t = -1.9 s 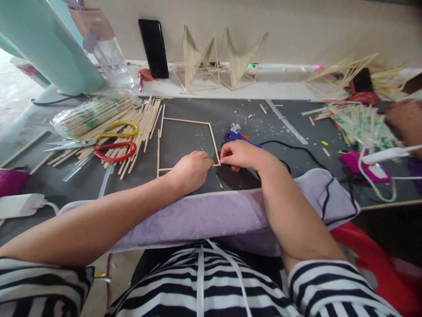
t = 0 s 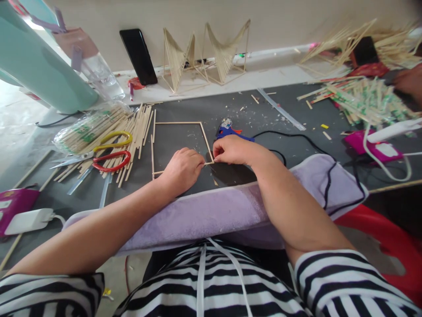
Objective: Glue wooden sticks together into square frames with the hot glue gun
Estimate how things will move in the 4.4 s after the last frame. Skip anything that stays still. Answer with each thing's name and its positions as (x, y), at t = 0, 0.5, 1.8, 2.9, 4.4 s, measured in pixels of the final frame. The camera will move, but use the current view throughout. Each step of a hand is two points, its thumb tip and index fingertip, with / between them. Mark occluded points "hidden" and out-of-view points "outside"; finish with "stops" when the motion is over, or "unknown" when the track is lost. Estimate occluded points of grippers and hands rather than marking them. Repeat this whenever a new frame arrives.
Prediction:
left hand: (204, 164)/(203, 167) (162, 139)/(166, 138) (157, 126)/(159, 127) (151, 133)/(156, 127) (152, 136)/(155, 135)
right hand: (218, 161)/(217, 161) (227, 118)/(227, 120) (214, 145)/(215, 150) (184, 170)/(187, 171) (184, 170)/(189, 171)

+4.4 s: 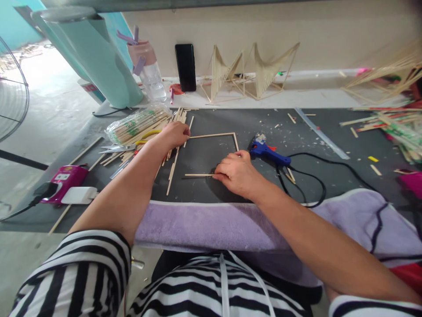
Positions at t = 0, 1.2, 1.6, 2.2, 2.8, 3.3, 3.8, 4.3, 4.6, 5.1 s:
blue hot glue gun: (268, 152) (268, 152) (268, 152) (268, 152) (268, 152) (265, 151) (304, 114) (311, 124) (330, 120) (352, 122)
long wooden stick: (189, 129) (189, 129) (189, 129) (189, 129) (189, 129) (186, 130) (184, 129) (209, 124) (226, 106) (220, 195)
long wooden stick: (172, 173) (172, 173) (172, 173) (172, 173) (172, 173) (166, 172) (167, 172) (198, 172) (214, 175) (218, 168)
short wooden stick piece: hidden hidden hidden hidden hidden hidden hidden (166, 170) (175, 172) (197, 170)
left hand: (187, 138)/(188, 137) (182, 138)/(188, 137) (181, 138)/(188, 137) (184, 134)/(189, 132) (185, 132)/(184, 131) (185, 135)/(180, 130) (182, 137)/(176, 130) (202, 132)/(201, 128) (219, 125)/(216, 127) (208, 191)/(203, 191)
right hand: (215, 175)/(219, 178) (274, 137)/(266, 133) (274, 139)/(266, 135) (274, 157)/(267, 145) (274, 160)/(271, 146) (271, 161)/(266, 144) (282, 140)/(285, 119) (277, 131)/(280, 128) (285, 125)/(288, 124) (283, 128)/(286, 126)

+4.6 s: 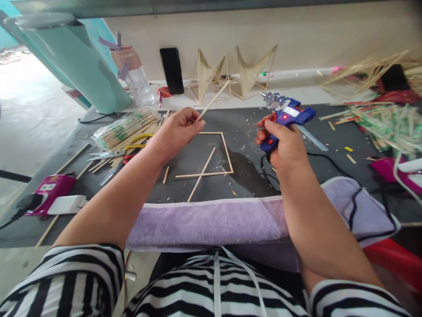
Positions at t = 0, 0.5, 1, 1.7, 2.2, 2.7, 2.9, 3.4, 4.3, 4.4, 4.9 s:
blue hot glue gun: (288, 118) (288, 119) (283, 125) (282, 123) (277, 125) (275, 124) (272, 126) (242, 143) (238, 150) stops
long wooden stick: (206, 109) (208, 191) (195, 190) (171, 186) (173, 164) (176, 141) (177, 131) (180, 160) (180, 163) stops
long wooden stick: (201, 174) (208, 168) (185, 164) (180, 165) hidden hidden hidden hidden hidden hidden hidden
short wooden stick piece: (166, 174) (188, 172) (186, 172) (183, 173) (195, 176) stops
left hand: (204, 126)/(202, 129) (199, 191)/(195, 191) (188, 193)/(185, 190) (161, 191)/(162, 188) (110, 160)/(112, 159) (136, 137)/(140, 143) (173, 138)/(181, 140) (190, 155)/(192, 155) (191, 154)/(198, 150) stops
right hand: (265, 124)/(267, 123) (263, 126)/(266, 124) (262, 129)/(265, 127) (260, 131)/(263, 127) (256, 132)/(260, 129) (253, 131)/(256, 130) (251, 133)/(253, 131) (229, 155)/(228, 155) (222, 159)/(232, 163) stops

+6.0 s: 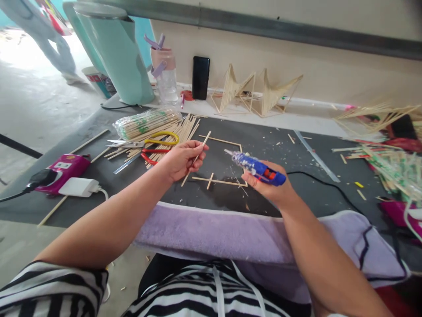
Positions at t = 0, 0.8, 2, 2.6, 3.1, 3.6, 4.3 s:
blue hot glue gun: (260, 169) hidden (273, 170) stops
long wooden stick: (196, 158) (185, 156) stops
left hand: (206, 147)/(207, 149) (198, 145)/(195, 147) (191, 148)/(190, 150) (192, 150)/(193, 143) (193, 150)/(193, 142) unknown

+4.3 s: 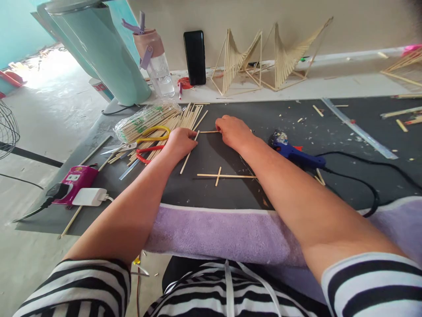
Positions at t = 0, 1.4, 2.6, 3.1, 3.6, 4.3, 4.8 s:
left hand: (197, 144)/(198, 136) (196, 144)/(198, 135) (189, 144)/(191, 142) (189, 142)/(189, 142) (188, 142)/(191, 139) stops

